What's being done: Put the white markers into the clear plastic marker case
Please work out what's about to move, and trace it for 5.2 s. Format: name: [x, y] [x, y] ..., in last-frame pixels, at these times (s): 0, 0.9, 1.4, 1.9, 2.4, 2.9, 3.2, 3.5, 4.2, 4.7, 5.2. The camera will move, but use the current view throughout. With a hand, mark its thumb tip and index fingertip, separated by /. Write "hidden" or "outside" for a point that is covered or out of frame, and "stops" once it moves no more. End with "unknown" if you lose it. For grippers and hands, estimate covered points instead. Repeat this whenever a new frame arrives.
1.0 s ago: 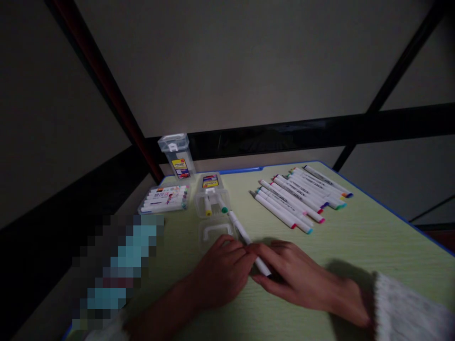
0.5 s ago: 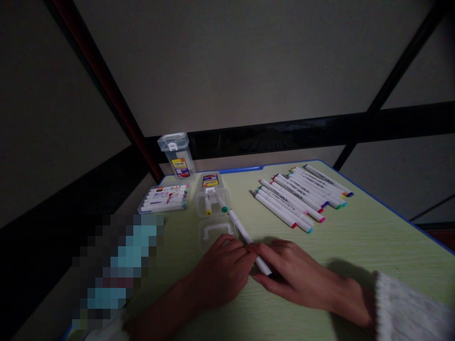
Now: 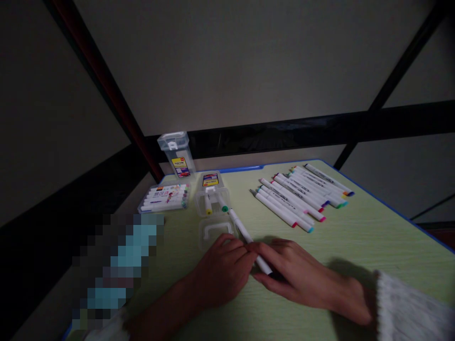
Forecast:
white marker with black ends: [250, 242] [250, 242] [251, 241] [251, 243] [252, 242] [252, 243] [255, 247] [258, 252] stops
left hand: [251, 263]/[256, 263] [251, 263]/[256, 263] [250, 260]/[260, 253] [250, 260]/[257, 264] [249, 258]/[259, 259] [252, 261]/[263, 256] [251, 262]/[265, 256] [254, 271]/[266, 263] [253, 272]/[266, 264] [254, 270]/[266, 265] [254, 270]/[268, 263]
right hand: [256, 273]/[249, 259] [256, 271]/[253, 262] [261, 268]/[253, 255] [258, 275]/[248, 261] [259, 276]/[249, 254] [259, 280]/[245, 247] [260, 276]/[245, 247] [260, 263]/[247, 244] [261, 261]/[246, 239] stops

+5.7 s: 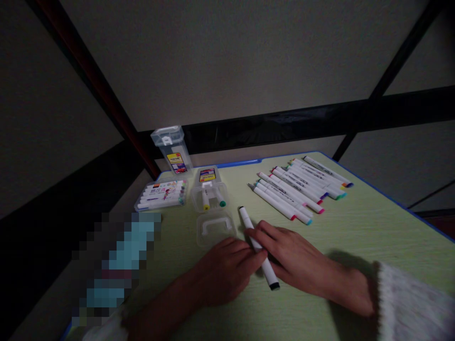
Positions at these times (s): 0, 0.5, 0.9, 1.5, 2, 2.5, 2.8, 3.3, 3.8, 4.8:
left hand: [253, 265]/[267, 256] [253, 265]/[266, 256] [253, 266]/[266, 257] [254, 267]/[266, 257] [255, 267]/[265, 257] [255, 267]/[266, 259] [255, 268]/[265, 258] [255, 267]/[264, 257] [257, 268]/[264, 260] [259, 272]/[266, 266]
right hand: [264, 256]/[244, 238] [265, 256]/[245, 238] [264, 255]/[244, 237] [264, 255]/[245, 239] [262, 255]/[249, 245] [262, 255]/[252, 249] [262, 254]/[252, 250] [262, 254]/[251, 248] [262, 255]/[250, 248] [262, 262]/[238, 241]

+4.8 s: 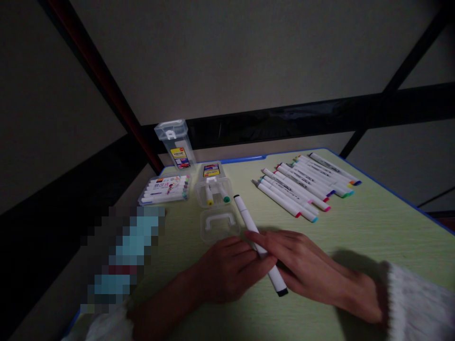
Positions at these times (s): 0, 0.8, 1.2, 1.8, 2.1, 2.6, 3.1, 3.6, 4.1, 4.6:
white marker with black ends: [259, 243] [250, 248] [246, 245] [243, 241] [242, 240] [237, 235] [237, 233] [235, 230] [236, 230] [234, 225]
left hand: [265, 269]/[271, 263] [284, 314]/[264, 277] [277, 299]/[263, 263] [269, 288]/[259, 258] [266, 285]/[260, 259] [254, 275]/[258, 249] [254, 273]/[257, 248] [251, 265]/[256, 254] [255, 267]/[256, 255] [253, 258]/[252, 252]
right hand: [267, 259]/[243, 238] [261, 267]/[235, 246] [263, 264]/[237, 246] [263, 266]/[240, 245] [263, 265]/[240, 245] [263, 263]/[238, 238] [262, 264]/[239, 239] [261, 265]/[240, 245] [262, 265]/[242, 246] [262, 264]/[240, 242]

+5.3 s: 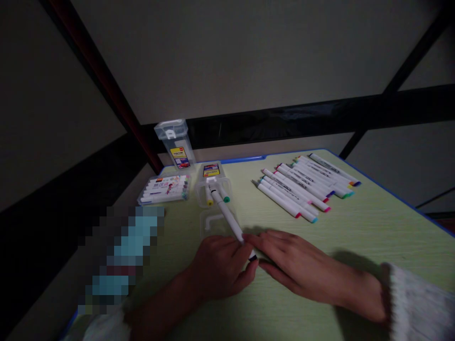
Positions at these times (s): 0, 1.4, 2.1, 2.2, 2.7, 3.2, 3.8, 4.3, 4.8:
white marker with black ends: [234, 224] [235, 225] [235, 226] [234, 226] [237, 229] [239, 233] [241, 233] [239, 230] [238, 229]
left hand: [255, 258]/[253, 251] [257, 258]/[254, 251] [257, 258]/[254, 251] [258, 258]/[253, 251] [259, 262]/[255, 256] [261, 271]/[259, 267] [261, 275]/[260, 270] [261, 272]/[260, 265] [258, 268]/[257, 261]

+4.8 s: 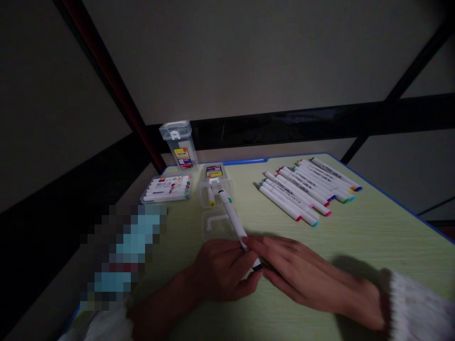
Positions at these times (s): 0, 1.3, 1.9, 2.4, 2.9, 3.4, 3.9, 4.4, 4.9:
white marker with black ends: [240, 230] [226, 216] [223, 209] [219, 204] [218, 202] [218, 201] [219, 199] [231, 199] [231, 199]
left hand: [259, 269]/[258, 263] [239, 238]/[239, 230] [230, 225]/[231, 218] [223, 219]/[220, 217] [220, 216]/[221, 204] [222, 216]/[222, 201] [223, 216]/[221, 205] [224, 216]/[225, 218] [232, 226]/[234, 229]
right hand: [264, 267]/[239, 243] [262, 266]/[240, 244] [263, 269]/[240, 249] [263, 271]/[241, 251] [263, 271]/[241, 252] [264, 271]/[241, 254] [265, 273]/[241, 255] [263, 272]/[238, 256] [260, 272]/[238, 246]

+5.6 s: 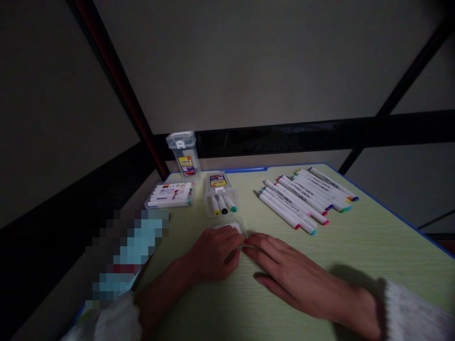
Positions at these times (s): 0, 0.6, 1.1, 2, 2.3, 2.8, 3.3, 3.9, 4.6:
clear plastic marker case with open lid: [221, 200] [228, 202] [233, 205] stops
white marker with red end: [277, 209] [277, 209] [274, 207] [273, 209] [275, 213] [267, 223] [264, 228] [265, 230] [267, 225]
left hand: [238, 249]/[244, 246] [250, 251]/[245, 255] [249, 257]/[254, 256] [248, 258]/[250, 259] [250, 263]/[251, 259] [254, 267]/[252, 257] [252, 260]/[255, 261] [252, 261]/[257, 260] [251, 257]/[266, 242]
right hand: [258, 276]/[239, 251] [263, 264]/[251, 248] [286, 221]/[275, 211] [289, 225]/[278, 217] [290, 228]/[273, 212] [275, 240]/[267, 240] [268, 248]/[265, 254] [267, 252]/[268, 258] [268, 255]/[260, 248]

